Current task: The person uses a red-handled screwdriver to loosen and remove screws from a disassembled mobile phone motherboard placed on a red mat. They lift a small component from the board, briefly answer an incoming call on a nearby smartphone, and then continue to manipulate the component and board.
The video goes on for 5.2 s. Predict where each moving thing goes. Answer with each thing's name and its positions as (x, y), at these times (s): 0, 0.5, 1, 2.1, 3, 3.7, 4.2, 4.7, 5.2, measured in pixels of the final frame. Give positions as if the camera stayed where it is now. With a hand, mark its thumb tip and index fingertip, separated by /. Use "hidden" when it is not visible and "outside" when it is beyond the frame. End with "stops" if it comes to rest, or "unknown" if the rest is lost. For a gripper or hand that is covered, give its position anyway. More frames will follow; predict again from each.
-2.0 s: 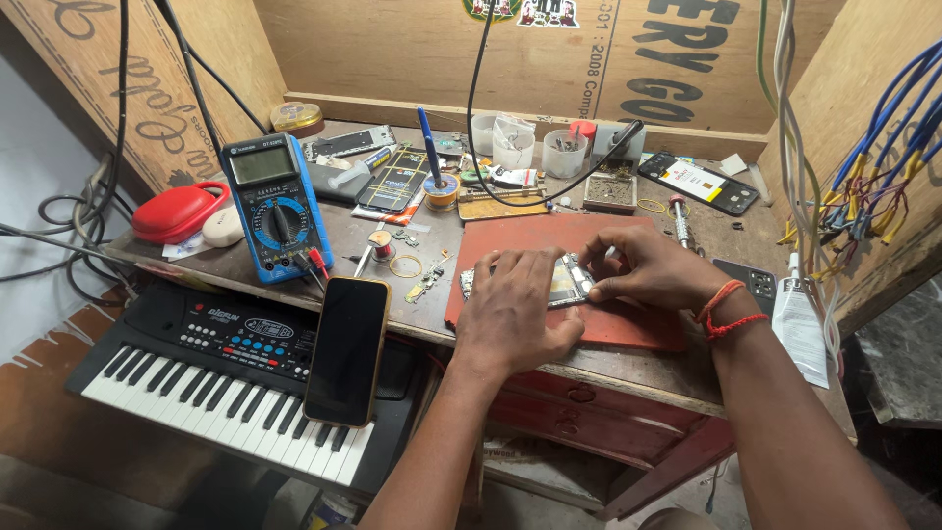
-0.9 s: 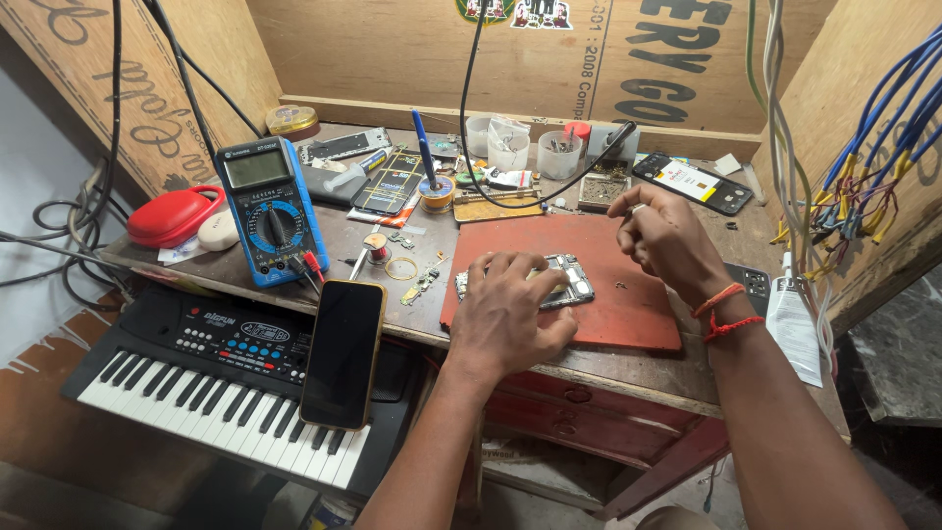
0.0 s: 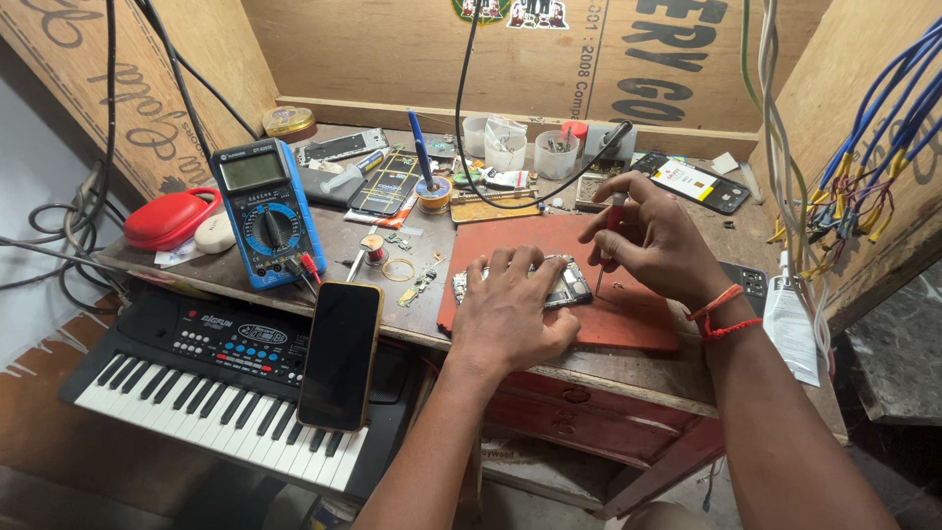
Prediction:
red-handled precision screwdriver: (609, 236) (623, 222) (621, 230) (616, 248) (678, 183) (653, 197) (588, 222) (531, 239) (529, 250)
disassembled phone chassis with motherboard: (527, 286) (528, 285) (528, 285) (528, 285) (527, 287) (543, 280) (549, 280) (539, 287) (540, 286)
small black and silver phone module: (577, 280) (577, 280) (577, 280) (578, 277) (603, 251) (603, 251) hidden hidden hidden
left hand: (564, 319)/(556, 263) (567, 318)/(542, 269) (566, 320)/(546, 272) (567, 319)/(547, 261) (494, 318)/(465, 237) (515, 320)/(470, 234) (511, 323)/(476, 247) (502, 328)/(478, 247) (502, 325)/(461, 235)
right hand: (601, 238)/(599, 204) (613, 215)/(627, 188) (608, 221)/(618, 195) (586, 273)/(581, 246) (684, 182)/(667, 166) (655, 177)/(673, 147) (583, 214)/(596, 178) (521, 232)/(542, 195) (528, 242)/(543, 208)

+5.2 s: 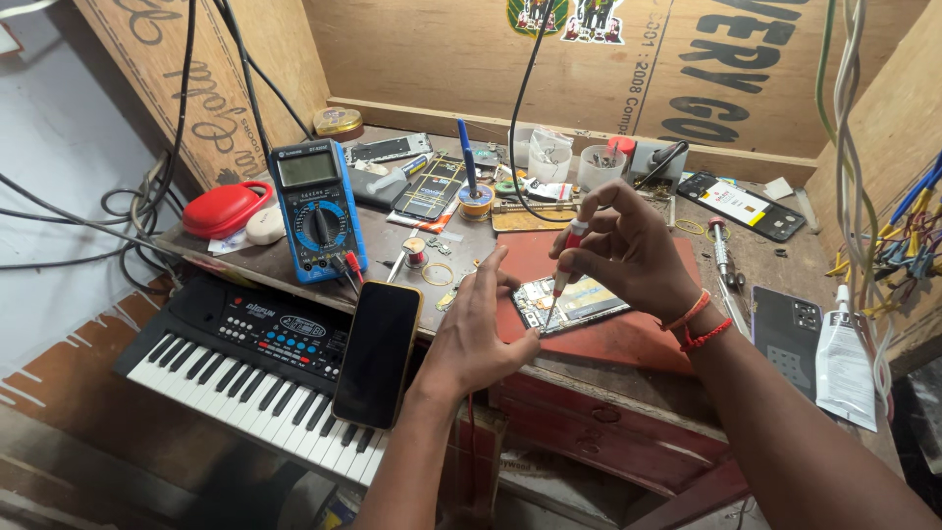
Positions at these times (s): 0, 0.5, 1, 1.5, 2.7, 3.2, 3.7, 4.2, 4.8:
red-handled precision screwdriver: (567, 264) (561, 267) (557, 269) (549, 279) stops
right hand: (566, 256)/(585, 222) (560, 262)/(577, 228) (559, 268)/(570, 231) (550, 289)/(555, 247) (562, 268)/(563, 240) (560, 279)/(555, 242) (559, 271)/(557, 238) stops

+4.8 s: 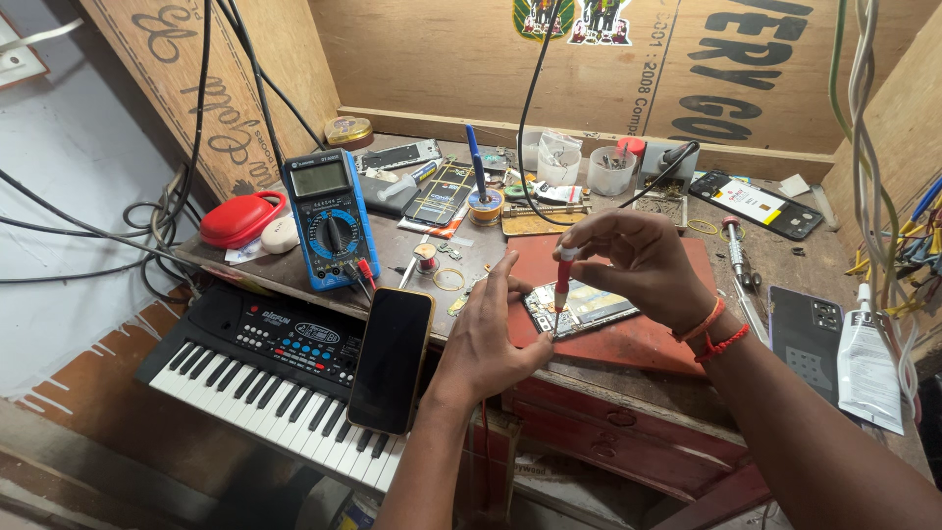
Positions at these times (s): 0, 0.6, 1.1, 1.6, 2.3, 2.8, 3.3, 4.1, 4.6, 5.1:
red-handled precision screwdriver: (562, 284) (567, 283) (564, 282) (619, 219) (678, 181) (672, 184) (663, 186) (588, 267) stops
left hand: (546, 341)/(510, 249) (549, 339)/(510, 247) (546, 341)/(544, 327) (548, 341)/(545, 336) (665, 303)/(668, 304) (653, 307)/(656, 302) (610, 302)/(601, 271) (556, 342)/(527, 263) stops
right hand: (578, 272)/(570, 242) (575, 272)/(579, 244) (572, 270)/(574, 238) (650, 198)/(664, 167) (718, 161)/(747, 129) (713, 160)/(740, 128) (703, 162)/(728, 132) (593, 252)/(600, 223) stops

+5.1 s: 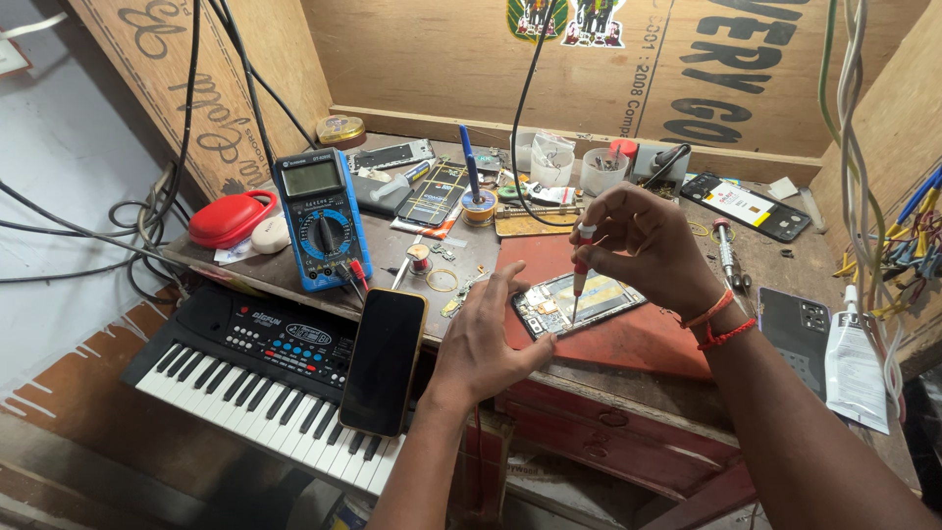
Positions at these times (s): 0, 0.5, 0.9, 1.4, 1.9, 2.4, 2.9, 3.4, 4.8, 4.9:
left hand: (548, 342)/(520, 263) (549, 342)/(518, 263) (546, 343)/(516, 266) (548, 343)/(517, 264) (546, 344)/(516, 265) (544, 343)/(516, 266) (542, 345)/(513, 267) (541, 342)/(510, 263) (545, 340)/(530, 289) (552, 340)/(542, 303)
right hand: (581, 257)/(589, 229) (579, 268)/(586, 239) (583, 281)/(586, 257) (582, 269)/(583, 249) (575, 267)/(579, 240) (585, 267)/(580, 246) (577, 260)/(583, 238) (586, 260)/(582, 242) (577, 267)/(574, 234) (576, 259)/(576, 229)

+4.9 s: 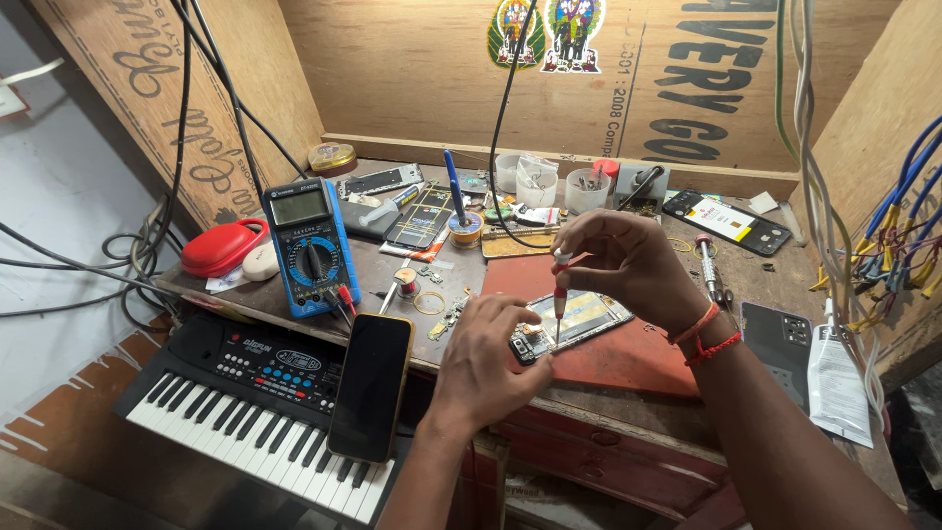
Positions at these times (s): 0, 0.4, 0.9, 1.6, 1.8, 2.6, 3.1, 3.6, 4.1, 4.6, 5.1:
red-handled precision screwdriver: (561, 294) (563, 297) (573, 275) (625, 210) (629, 209) (620, 210) (554, 255) (548, 260) stops
left hand: (543, 359)/(531, 322) (555, 355)/(542, 331) (555, 355)/(544, 340) (586, 337)/(580, 332) (635, 322)/(633, 316) (630, 318)/(637, 307) (521, 354)/(490, 297) (532, 360)/(496, 313) (538, 363)/(502, 311) stops
right hand: (562, 277)/(560, 249) (566, 278)/(565, 255) (587, 256)/(588, 226) (665, 193)/(692, 169) (668, 194)/(695, 175) (660, 193)/(693, 168) (569, 237)/(579, 215) (560, 246)/(572, 225) stops

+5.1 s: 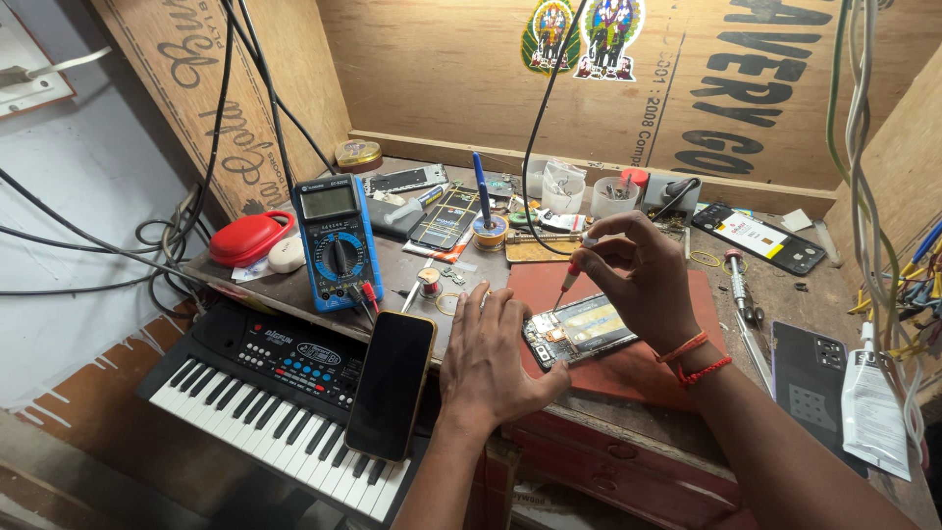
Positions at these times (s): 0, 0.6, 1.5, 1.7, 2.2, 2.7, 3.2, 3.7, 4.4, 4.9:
left hand: (555, 372)/(520, 314) (555, 370)/(521, 315) (554, 368)/(519, 313) (553, 368)/(517, 315) (552, 368)/(516, 315) (548, 365)/(514, 317) (551, 365)/(514, 315) (551, 365)/(514, 313) (550, 369)/(516, 313) (531, 301)/(538, 300)
right hand: (579, 257)/(590, 236) (563, 260)/(579, 234) (568, 258)/(573, 237) (553, 268)/(563, 238) (560, 256)/(563, 234) (551, 267)/(559, 242) (561, 255)/(565, 234) (553, 265)/(563, 243) (561, 258)/(570, 233) (560, 266)/(572, 236)

